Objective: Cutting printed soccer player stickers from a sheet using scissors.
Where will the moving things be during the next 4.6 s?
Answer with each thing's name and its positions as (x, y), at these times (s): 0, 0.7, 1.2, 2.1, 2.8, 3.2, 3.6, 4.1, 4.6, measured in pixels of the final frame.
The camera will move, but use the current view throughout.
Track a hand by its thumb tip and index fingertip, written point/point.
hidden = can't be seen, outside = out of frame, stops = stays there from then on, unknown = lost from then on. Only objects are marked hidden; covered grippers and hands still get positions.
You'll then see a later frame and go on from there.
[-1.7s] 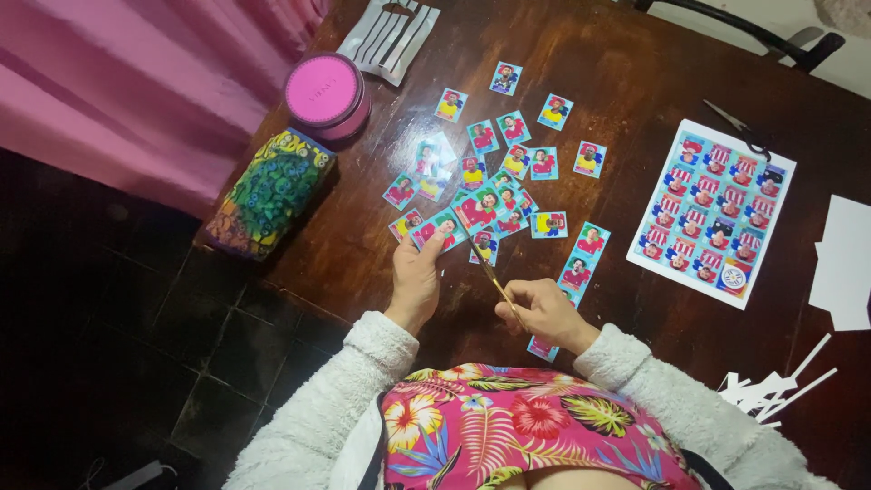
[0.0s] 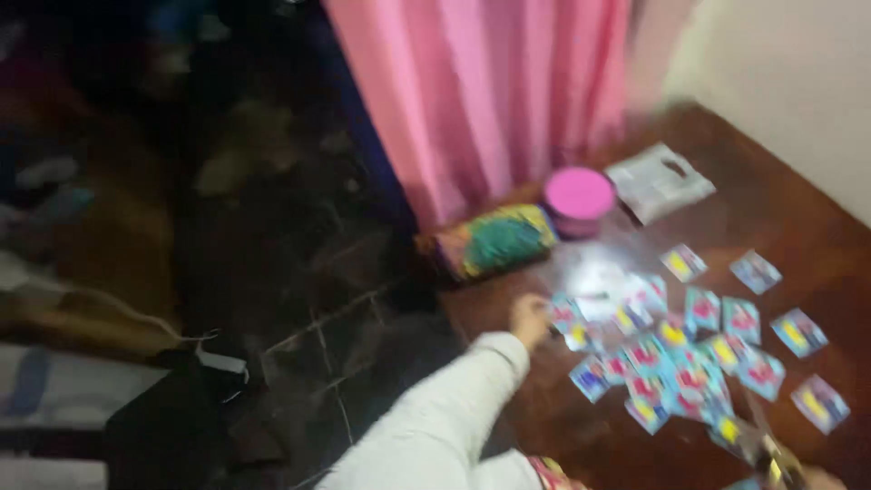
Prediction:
gold-handled scissors: (773, 456) hidden hidden (673, 434) (676, 432) (676, 433) (678, 434) (702, 418) (655, 435)
short strip of red-shirt player stickers: (562, 313) (548, 297) stops
long strip of red-shirt player stickers: hidden hidden (719, 387) (628, 351) (632, 360) (633, 361) (638, 364) (632, 348) (639, 344)
left hand: (551, 310)/(543, 303) (669, 481)/(690, 461) (686, 399)/(699, 414) (622, 352)/(641, 344) (630, 363)/(652, 358) (631, 366)/(651, 361) (634, 367)/(655, 365) (604, 346)/(607, 337) (611, 349)/(623, 344)

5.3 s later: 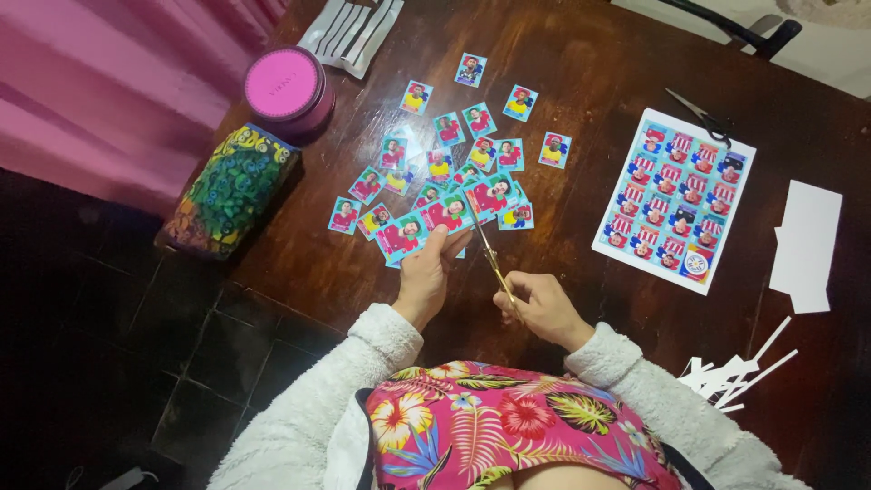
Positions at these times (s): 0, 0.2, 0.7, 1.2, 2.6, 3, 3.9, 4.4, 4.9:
gold-handled scissors: (491, 259) (493, 259) (497, 256) (505, 257) (487, 265) (486, 265) (516, 282) (720, 192) (719, 193)
long strip of red-shirt player stickers: (446, 216) (449, 216) (453, 216) (444, 226) (463, 218) (461, 222) (453, 270) (449, 244) (449, 244)
left hand: (439, 228)/(456, 221) (442, 227)/(459, 221) (448, 226)/(466, 221) (458, 231)/(473, 226) (444, 228)/(445, 219) (443, 231)/(445, 222) (440, 278)/(436, 271) (413, 272)/(402, 264) (399, 282)/(387, 273)
right hand: (495, 296)/(506, 308) (496, 298)/(508, 309) (499, 301)/(509, 309) (507, 300)/(515, 309) (492, 301)/(503, 314) (492, 306)/(505, 313) (522, 316)/(542, 324) (662, 223)/(719, 233) (686, 229)/(724, 230)

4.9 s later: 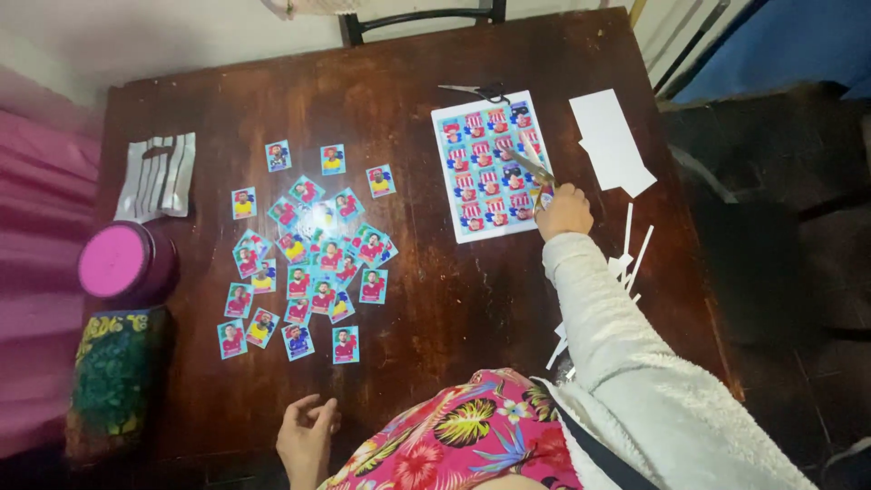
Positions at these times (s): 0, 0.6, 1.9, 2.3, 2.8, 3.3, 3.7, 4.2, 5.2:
gold-handled scissors: (538, 173) (578, 169) hidden hidden (843, 150) (661, 342) (612, 375) stops
sticker sheet of striped-shirt players: (493, 166) (502, 163) (542, 245) (549, 244) (486, 270) (393, 237) (432, 254) (419, 258) (431, 257)
left hand: (332, 404)/(319, 400) (336, 397)/(324, 390) outside outside (515, 420)/(518, 382) (472, 328)/(472, 313) (506, 343)/(503, 324) (499, 350)/(497, 329) (507, 352)/(509, 333)
right hand: (535, 212)/(561, 197) (567, 201)/(579, 198) (742, 191)/(751, 198) (769, 212)/(780, 220) (733, 211)/(781, 199) (650, 381)/(647, 368) (615, 434)/(604, 418) (612, 433)/(601, 417) (619, 439)/(606, 420)

